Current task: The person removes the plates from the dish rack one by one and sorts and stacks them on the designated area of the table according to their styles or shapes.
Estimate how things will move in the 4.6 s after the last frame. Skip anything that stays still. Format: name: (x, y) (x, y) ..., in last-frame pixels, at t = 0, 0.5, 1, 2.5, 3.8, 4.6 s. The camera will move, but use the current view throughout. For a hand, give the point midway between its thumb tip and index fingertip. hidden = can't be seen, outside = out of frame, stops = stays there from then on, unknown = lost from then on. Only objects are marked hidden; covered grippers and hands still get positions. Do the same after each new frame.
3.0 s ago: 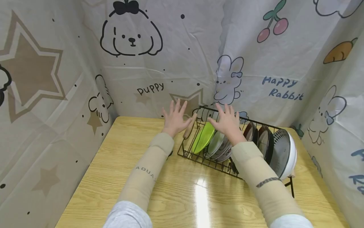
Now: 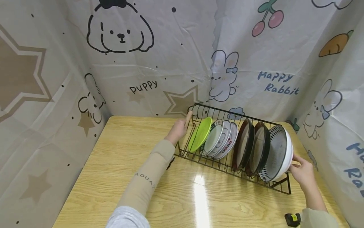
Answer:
black wire dish rack: (234, 148) (233, 147) (228, 145) (211, 137) (201, 133) (198, 131)
left hand: (184, 119) (182, 120) (177, 123) (160, 124) (151, 123) (148, 122)

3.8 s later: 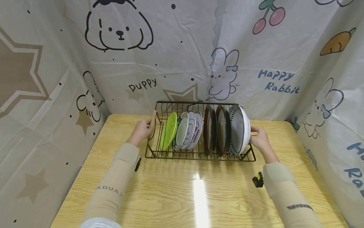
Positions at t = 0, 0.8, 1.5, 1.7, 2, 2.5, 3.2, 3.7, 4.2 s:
white plate with black striped rim: (239, 130) (239, 130) (239, 130) (239, 130) (239, 130) (239, 130) (239, 130) (231, 129) (230, 129)
right hand: (242, 130) (238, 128) (237, 127) (237, 127) (237, 127) (237, 127) (241, 105) (231, 112) (232, 115)

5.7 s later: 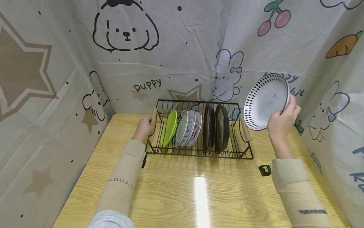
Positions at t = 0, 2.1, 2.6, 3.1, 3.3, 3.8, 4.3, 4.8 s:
white plate with black striped rim: (266, 101) hidden (271, 138) stops

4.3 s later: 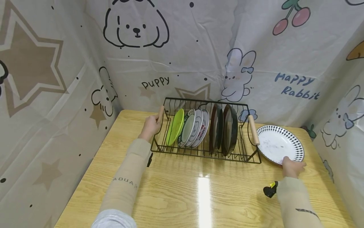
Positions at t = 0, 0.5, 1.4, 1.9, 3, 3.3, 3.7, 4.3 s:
red-rimmed plate: (230, 130) (230, 130) (230, 130) (230, 130) (230, 129) (231, 129) (232, 127) (243, 123)

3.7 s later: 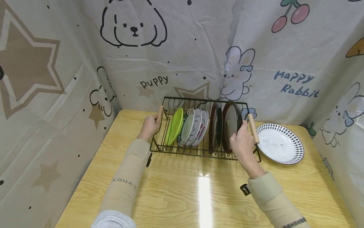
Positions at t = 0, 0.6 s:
red-rimmed plate: (231, 126) (243, 122)
right hand: (234, 126) (249, 122)

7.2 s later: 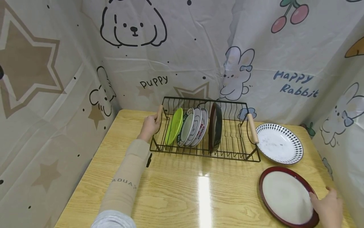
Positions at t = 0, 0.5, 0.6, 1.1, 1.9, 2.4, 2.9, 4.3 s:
red-rimmed plate: (215, 127) (215, 127) (215, 127) (215, 127) (215, 126) (215, 126) (215, 126) (243, 122)

